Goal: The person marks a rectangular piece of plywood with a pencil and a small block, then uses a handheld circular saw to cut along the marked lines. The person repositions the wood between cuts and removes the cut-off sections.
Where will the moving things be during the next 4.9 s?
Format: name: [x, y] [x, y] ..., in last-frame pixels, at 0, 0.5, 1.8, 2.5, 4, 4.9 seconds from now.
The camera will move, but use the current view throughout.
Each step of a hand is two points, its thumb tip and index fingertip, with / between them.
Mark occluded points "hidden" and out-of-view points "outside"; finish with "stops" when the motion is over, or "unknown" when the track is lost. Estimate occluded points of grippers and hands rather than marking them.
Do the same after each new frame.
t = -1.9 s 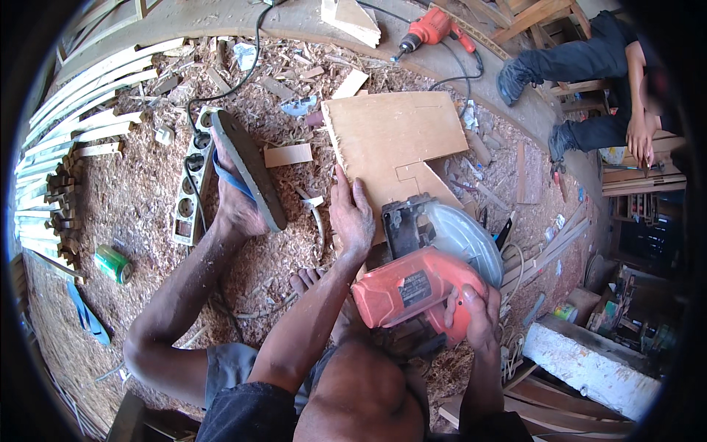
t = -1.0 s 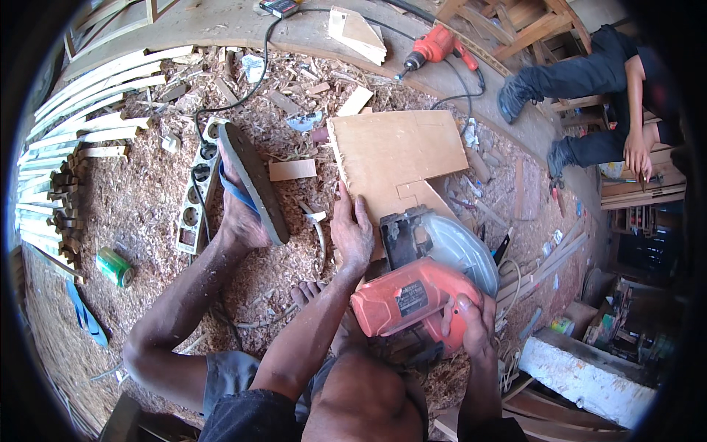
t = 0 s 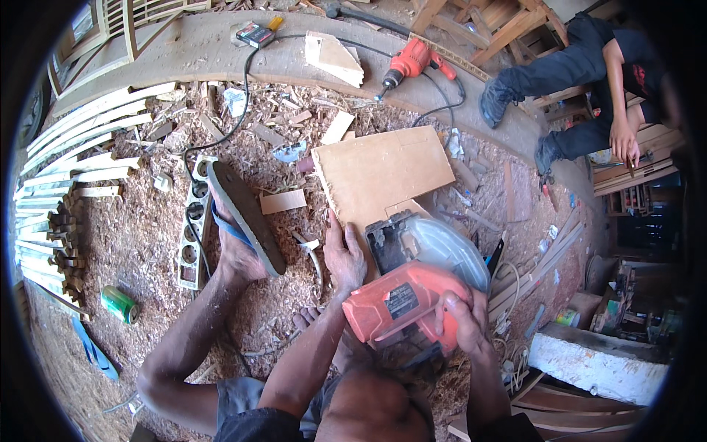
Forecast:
notched plywood board: [381, 188] [379, 183] [378, 182] [378, 183] [388, 203] [380, 214]
red circular saw: [418, 291] [419, 282] [409, 258] [411, 262] [540, 322] [561, 322]
left hand: [349, 226]/[329, 211] [348, 227]/[327, 212] [348, 229]/[329, 212] [348, 228]/[330, 212] [340, 209]/[326, 196] [328, 176]/[319, 175]
right hand: [448, 295]/[434, 293] [442, 284]/[432, 288] [436, 262]/[426, 269] [438, 264]/[428, 272] [556, 339]/[549, 324] [556, 331]/[559, 323]

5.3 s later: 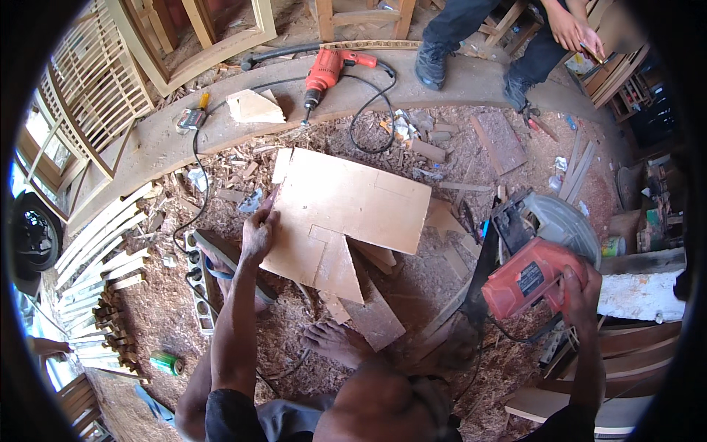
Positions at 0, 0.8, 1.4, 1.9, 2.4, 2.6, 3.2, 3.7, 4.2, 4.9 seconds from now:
notched plywood board: [340, 221] [243, 180] [268, 159] [294, 145] [345, 176] [350, 201] [369, 246] [363, 227] [362, 228] [354, 221]
red circular saw: [541, 263] [606, 314] [593, 329] hidden hidden hidden [541, 326] stops
left hand: [275, 211]/[276, 215] [247, 218]/[259, 213] [242, 222]/[256, 215] [264, 215]/[277, 204] [240, 180]/[248, 186] [272, 176]/[270, 173] [330, 198]/[321, 192] [311, 250]/[295, 257] [315, 252]/[303, 260] [307, 245]/[295, 252]
right hand: [569, 267]/[564, 265] [617, 297]/[615, 289] [573, 296]/[581, 291] [490, 310]/[495, 299] [522, 224]/[504, 201] [492, 184]/[475, 175] [416, 214]/[415, 225] [404, 197]/[408, 203] [401, 198]/[412, 195] [441, 337]/[446, 328]

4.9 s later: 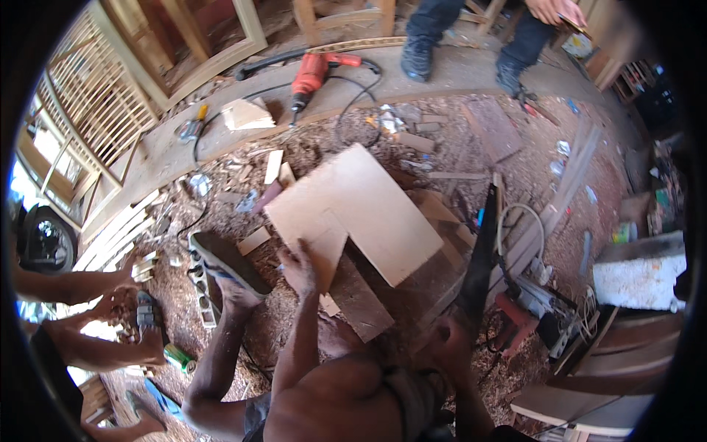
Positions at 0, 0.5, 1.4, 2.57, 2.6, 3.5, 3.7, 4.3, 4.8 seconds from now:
notched plywood board: [345, 215] [330, 198] [326, 196] [314, 194] [315, 195] [317, 192] [316, 192] [312, 188] [314, 186]
red circular saw: [530, 318] [537, 311] [531, 325] [282, 257] [283, 258] [275, 250] [272, 250] [267, 246] [260, 241]
left hand: [298, 240]/[290, 248] [286, 223]/[272, 230] [291, 225]/[288, 238] [298, 229]/[301, 233] [299, 229]/[301, 233] [298, 233]/[305, 237] stops
right hand: [434, 330]/[440, 320] [493, 307]/[499, 303] [533, 324]/[539, 299] [345, 273]/[356, 255] [344, 272]/[356, 255] [337, 255]/[343, 250] [334, 255]/[340, 247] [330, 245]/[333, 242] [322, 244]/[329, 240]

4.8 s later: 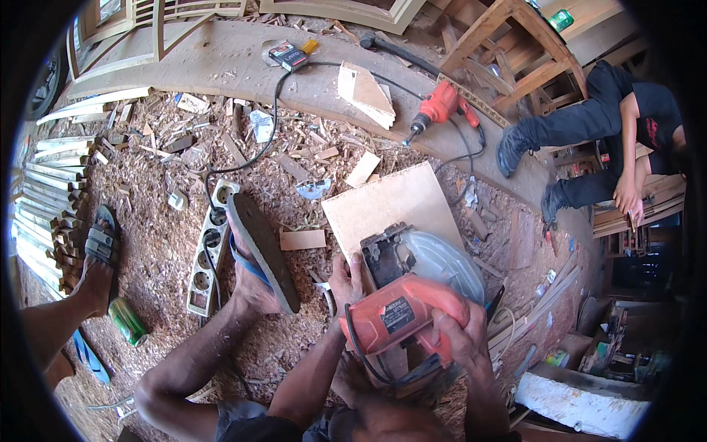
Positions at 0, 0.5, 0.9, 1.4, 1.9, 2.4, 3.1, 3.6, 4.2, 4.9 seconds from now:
notched plywood board: [392, 217] [391, 215] [389, 214] [387, 207] [387, 206] [389, 203] [385, 193] [383, 188] [383, 183] [378, 179]
red circular saw: [415, 302] [413, 297] [412, 293] [410, 288] [408, 283] [407, 278] [405, 267] [403, 259] [401, 253] [399, 246]
left hand: [353, 255]/[354, 260] [355, 255]/[353, 254] [356, 255]/[355, 257] [356, 255]/[356, 258] [356, 254]/[356, 260] [360, 248]/[357, 251] [360, 241]/[355, 249] [361, 241]/[355, 250] [364, 246]/[359, 249] [354, 246]/[361, 248]
right hand: [437, 313]/[431, 305] [437, 308]/[429, 299] [436, 305]/[428, 295] [437, 299]/[425, 283] [436, 292]/[425, 282] [439, 286]/[426, 286] [434, 272]/[426, 269] [433, 264]/[427, 264] [432, 258]/[425, 256] [432, 251]/[426, 248]

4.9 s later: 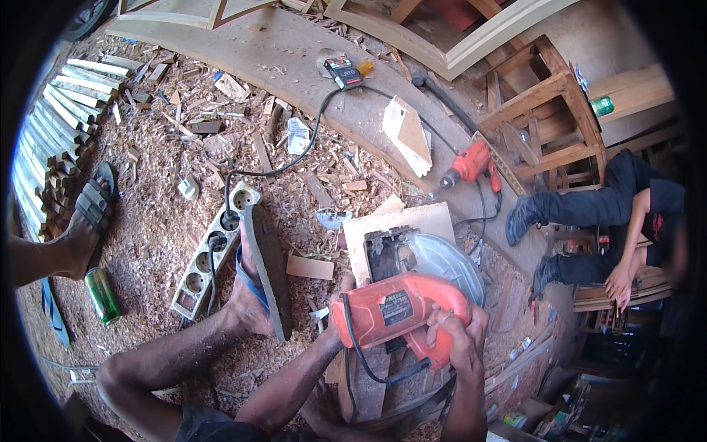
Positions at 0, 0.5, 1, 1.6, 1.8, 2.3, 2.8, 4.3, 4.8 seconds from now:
notched plywood board: [398, 223] [397, 221] [409, 225] [402, 235] [404, 248] [409, 265] [405, 271] [441, 268] [420, 290]
red circular saw: [411, 301] [415, 303] [440, 310] [456, 337] [446, 355] [472, 422] outside hidden hidden
left hand: [357, 283]/[363, 287] [353, 282]/[369, 284] [294, 315]/[293, 240] [362, 276]/[354, 287] [360, 273]/[351, 282] [361, 272]/[352, 277] [358, 245]/[345, 254] [380, 254]/[377, 251] [384, 328]/[368, 309]
right hand: [443, 313]/[435, 307] [441, 308]/[433, 308] [436, 307]/[430, 306] [437, 326]/[429, 318] [438, 349]/[432, 343] [478, 425]/[477, 421] [446, 440]/[450, 438] [462, 307]/[456, 300] [405, 343]/[392, 327]

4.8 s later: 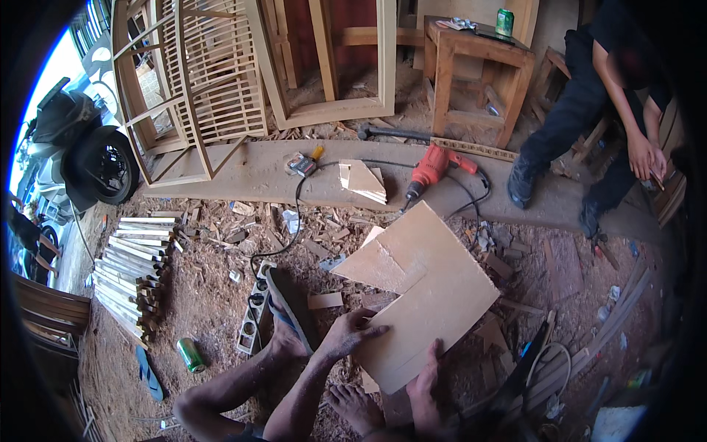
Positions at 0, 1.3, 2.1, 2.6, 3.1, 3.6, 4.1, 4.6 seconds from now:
notched plywood board: [422, 290] [395, 338] [398, 307] [393, 307] [389, 302] stops
left hand: [384, 327]/[375, 318] [386, 294]/[389, 281] [372, 316]/[351, 317] [368, 312]/[352, 311] [364, 309]/[353, 308] [371, 314]/[353, 316] [376, 315]/[352, 318] [378, 313]/[356, 316]
right hand: [433, 343]/[425, 334] [454, 335]/[456, 337] [448, 306]/[449, 314] [461, 307]/[459, 310] [459, 344]/[469, 334] outside/[500, 440] outside/[499, 437] outside

